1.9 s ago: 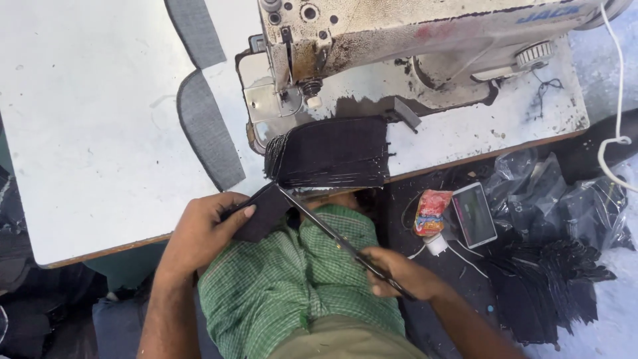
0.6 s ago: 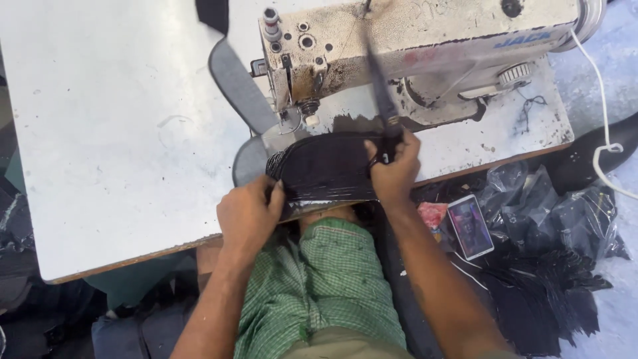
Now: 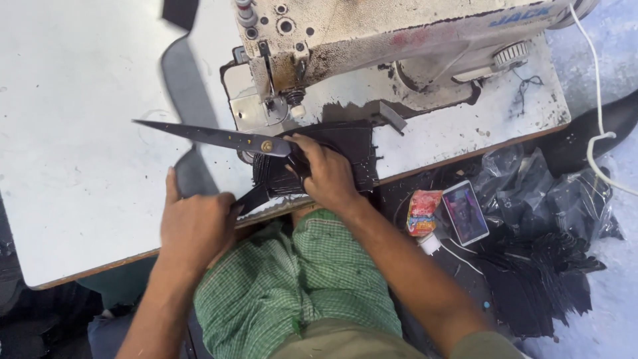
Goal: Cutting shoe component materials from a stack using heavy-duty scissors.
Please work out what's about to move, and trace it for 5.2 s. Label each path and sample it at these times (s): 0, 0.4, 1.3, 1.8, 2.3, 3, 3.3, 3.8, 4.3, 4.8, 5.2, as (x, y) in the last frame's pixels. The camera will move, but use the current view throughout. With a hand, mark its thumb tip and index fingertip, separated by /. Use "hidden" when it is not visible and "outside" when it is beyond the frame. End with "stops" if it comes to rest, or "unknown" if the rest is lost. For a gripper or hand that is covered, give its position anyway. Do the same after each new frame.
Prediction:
large black tailor scissors: (254, 144) (254, 131) (345, 244) (329, 231) (273, 205) (380, 93) (350, 115) (244, 146) (251, 150) (341, 250) (324, 237)
curved black and grey fabric piece: (344, 145) (342, 141) (318, 151) (318, 151) (318, 151) hidden hidden hidden hidden hidden hidden
curved black and grey fabric piece: (249, 199) (252, 210) (249, 217) (250, 218) (288, 256) (343, 157) (339, 153) (357, 134) (360, 131) (325, 154) (325, 154)
curved black and grey fabric piece: (189, 90) (201, 142) (197, 138) (197, 138) (211, 139) (246, 178) (239, 161) (269, 196) (254, 214) (251, 216) (248, 220)
curved black and grey fabric piece: (179, 12) (180, 39) (175, 40) (175, 40) (191, 28) (230, 105) (225, 84) (220, 83) (213, 136) (203, 145) (203, 145)
curved black and grey fabric piece: hidden hidden hidden hidden hidden outside outside outside (187, 29) (180, 47) (180, 47)
left hand: (239, 208)/(230, 215) (239, 214)/(237, 205) (239, 218)/(238, 212) (239, 221)/(238, 213) (256, 266)/(250, 253) (289, 195)/(281, 195) (273, 167)/(264, 178) (257, 180)/(249, 189) (239, 218)/(237, 214) (236, 216)/(238, 215) (232, 223)/(232, 220)
right hand: (290, 164)/(296, 136) (286, 165)/(297, 130) (379, 295)/(361, 263) (358, 276)/(346, 244) (309, 273)/(306, 223) (377, 131)/(404, 112) (371, 134)/(395, 117) (312, 157)/(295, 131) (301, 170)/(302, 138) (371, 301)/(352, 264) (350, 283)/(337, 251)

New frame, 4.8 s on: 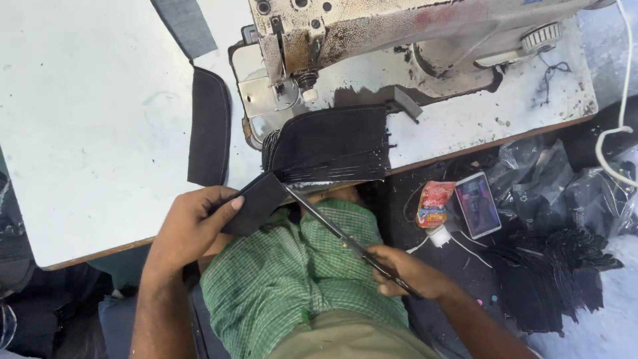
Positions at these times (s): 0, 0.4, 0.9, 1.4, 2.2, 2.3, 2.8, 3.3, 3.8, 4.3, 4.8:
large black tailor scissors: (347, 240) (330, 227) (317, 185) (428, 84) (264, 116) (264, 116) (350, 232) (342, 226) (267, 186) (385, 158) (372, 86)
curved black and grey fabric piece: (255, 203) (252, 208) (294, 238) (337, 144) (352, 128) (352, 129) (329, 141) (329, 141) (329, 141) (329, 141) hidden
curved black and grey fabric piece: (208, 127) (208, 127) (247, 113) (274, 201) (260, 194) (256, 200) (254, 199) (254, 201) (266, 226) (307, 223) (322, 138)
curved black and grey fabric piece: (186, 26) (186, 26) (198, 2) (218, 95) (209, 84) (215, 95) (210, 99) (210, 99) (221, 94) (209, 192) (227, 140)
curved black and grey fabric piece: hidden hidden hidden outside outside outside (194, 4) (194, 4) outside (190, 88) (203, 42)
left hand: (240, 203)/(242, 201) (236, 209)/(237, 206) (286, 254)/(289, 237) (286, 163)/(273, 172) (264, 203)/(258, 192) (254, 201)/(254, 190) (250, 197)/(250, 190) (251, 201)/(250, 191) (274, 246)/(281, 227) (249, 265)/(245, 229) (278, 151)/(263, 156)
right hand: (376, 294)/(358, 255) (355, 275)/(343, 242) (318, 253)/(325, 205) (382, 127)/(419, 106) (296, 153)/(311, 121) (296, 156)/(309, 120) (381, 287)/(362, 253) (367, 275)/(357, 248) (285, 241)/(290, 201) (362, 221)/(380, 183) (373, 121)/(400, 103)

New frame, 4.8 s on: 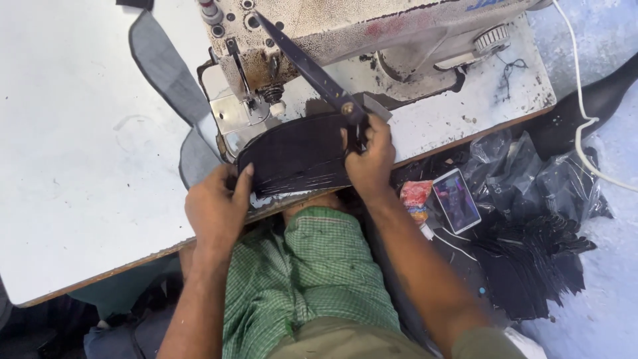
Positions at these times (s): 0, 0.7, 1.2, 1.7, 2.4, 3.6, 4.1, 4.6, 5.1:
large black tailor scissors: (337, 99) (229, 143) (232, 136) (297, 200) (295, 216) (329, 251) (307, 230) (322, 180) (326, 106)
curved black and grey fabric piece: (294, 152) (325, 137) (326, 133) (299, 152) (299, 152) (299, 152) (299, 152) (299, 152) hidden
curved black and grey fabric piece: (199, 162) (222, 218) (229, 219) (233, 220) (234, 220) (230, 223) (231, 253) (265, 239) (293, 158)
curved black and grey fabric piece: (167, 70) (167, 119) (172, 139) (175, 135) (175, 135) (175, 135) (172, 143) (176, 182) (204, 165)
curved black and grey fabric piece: (135, 4) (151, 34) (148, 40) (152, 45) (152, 45) (152, 45) (149, 52) (163, 70) (191, 79)
left hand: (250, 168)/(236, 174) (221, 225)/(208, 223) (220, 222)/(215, 215) (224, 222)/(220, 218) (226, 223)/(223, 220) (221, 223)/(220, 220) (222, 257)/(224, 251) (215, 255)/(205, 248) (255, 177)/(240, 195)
right hand: (342, 132)/(365, 112) (281, 166)/(277, 134) (271, 167)/(278, 129) (311, 254)/(308, 213) (313, 271)/(308, 230) (363, 303)/(344, 266) (330, 286)/(326, 248) (316, 243)/(327, 199) (334, 134)/(356, 115)

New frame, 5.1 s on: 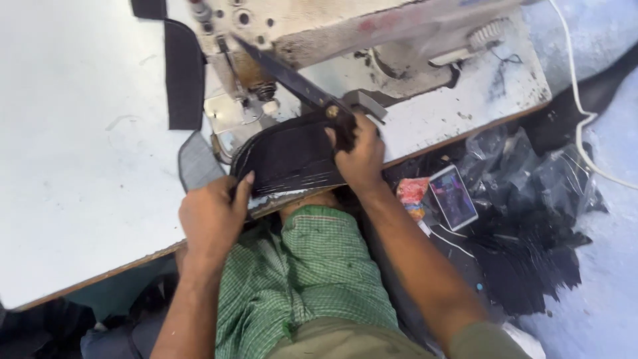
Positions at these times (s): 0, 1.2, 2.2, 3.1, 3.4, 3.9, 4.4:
large black tailor scissors: (322, 102) (319, 241) (378, 162) (219, 146) (228, 137) (329, 246) (317, 235)
curved black and grey fabric piece: (199, 163) (222, 227) (272, 240) (312, 141) (317, 141) (291, 158) (291, 158)
curved black and grey fabric piece: (184, 75) (172, 144) (176, 198) (231, 214) (215, 222) (216, 223) (211, 228)
curved black and grey fabric piece: (150, 8) (140, 49) (149, 92) (194, 117) (188, 162) (183, 159) (183, 159)
curved black and grey fabric piece: hidden hidden (108, 8) (145, 21) (148, 52) stops
left hand: (251, 174)/(236, 192) (213, 228)/(214, 224) (217, 270)/(211, 267) (241, 185)/(229, 204) (224, 226)/(224, 222) (225, 229)/(228, 227) (221, 233)/(223, 234)
right hand: (330, 129)/(353, 110) (350, 297)/(335, 259) (344, 232)/(363, 189) (261, 167)/(261, 134) (263, 169)/(265, 130) (366, 295)/(341, 262) (347, 281)/(336, 255)

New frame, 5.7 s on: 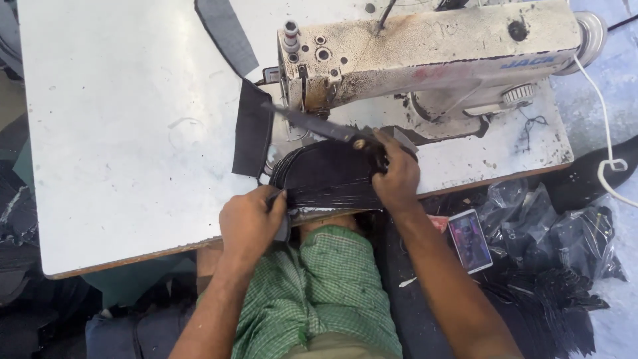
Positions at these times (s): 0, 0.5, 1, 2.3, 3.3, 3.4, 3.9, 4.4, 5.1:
large black tailor scissors: (347, 138) (278, 144) (345, 230) (333, 237) (412, 137) (393, 125) (291, 164) (278, 143) (327, 246)
curved black and grey fabric piece: (331, 175) (360, 157) (339, 164) (339, 164) hidden hidden hidden hidden hidden
curved black and grey fabric piece: (281, 224) (267, 211) (272, 211) (270, 283) (339, 190) (339, 166) (350, 146) (360, 154) (338, 163)
curved black and grey fabric piece: (252, 128) (242, 125) (234, 128) (230, 168) (265, 206) (278, 218) (269, 181) (253, 212) (257, 217)
curved black and grey fabric piece: (227, 35) (229, 35) (221, 40) (217, 59) (228, 138) (224, 124) (222, 115) (218, 137) (218, 134)
curved black and grey fabric piece: hidden hidden hidden hidden (208, 39) (206, 31) (203, 27) (206, 35) (209, 39)
left hand: (284, 193)/(277, 196) (271, 215)/(262, 206) (270, 214)/(268, 205) (264, 283)/(266, 274) (287, 227)/(284, 227) (291, 191)/(286, 199) (284, 178)/(269, 191) (259, 214)/(256, 208) (260, 223)/(255, 217)
right hand: (383, 164)/(387, 136) (306, 172)/(316, 143) (368, 271)/(358, 251) (353, 286)/(353, 247) (388, 183)/(413, 161) (384, 156)/(407, 136) (331, 173)/(334, 148) (308, 176)/(317, 145) (349, 298)/(338, 270)

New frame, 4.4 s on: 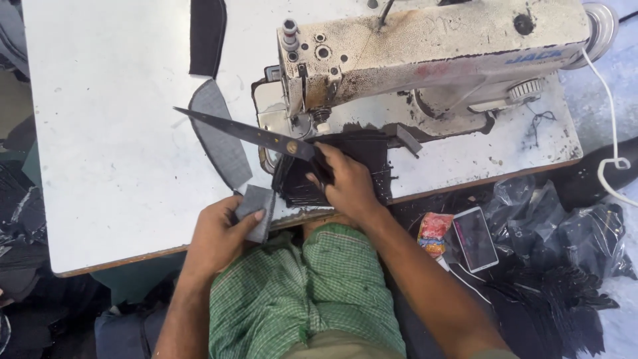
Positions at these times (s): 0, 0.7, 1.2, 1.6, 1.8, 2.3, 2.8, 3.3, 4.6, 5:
large black tailor scissors: (279, 143) (330, 245) (305, 216) (374, 191) (404, 168) (356, 145) (268, 144) (329, 216) (375, 192) (423, 134)
curved black and grey fabric piece: (361, 153) (338, 162) (338, 162) (338, 162) (338, 162) hidden hidden hidden hidden hidden
curved black and grey fabric piece: (255, 211) (259, 217) (287, 249) (304, 244) (342, 217) (333, 168) (358, 154) (338, 165) (338, 165) hidden
curved black and grey fabric piece: (219, 138) (219, 135) (238, 128) (202, 207) (252, 214) (245, 166) (261, 211) (269, 221) (301, 240) (349, 172)
curved black and grey fabric piece: (206, 36) (209, 40) (215, 41) (203, 114) (254, 133) (242, 84) (243, 98) (238, 131) (231, 185) (270, 186)
curved black and grey fabric piece: hidden hidden hidden (189, 25) (218, 37) (228, 10) (225, 20) (222, 40) (217, 84) (245, 116)
curved black and grey fabric piece: hidden hidden hidden hidden hidden hidden hidden hidden (226, 13) (229, 28)
left hand: (261, 214)/(258, 207) (262, 223)/(257, 217) (283, 259)/(295, 243) (237, 259)/(228, 253) (292, 265)/(288, 249) (287, 173)/(275, 195) (266, 212)/(253, 215) (260, 217)/(260, 215) (241, 251)/(226, 249) (307, 206)/(303, 202)
right hand: (310, 175)/(319, 144) (352, 298)/(342, 269) (307, 267)/(317, 229) (369, 254)/(379, 213) (389, 206)/(410, 182) (380, 165)/(385, 139) (301, 170)/(309, 143) (352, 283)/(344, 236) (351, 249)/(366, 212) (389, 165)/(420, 149)

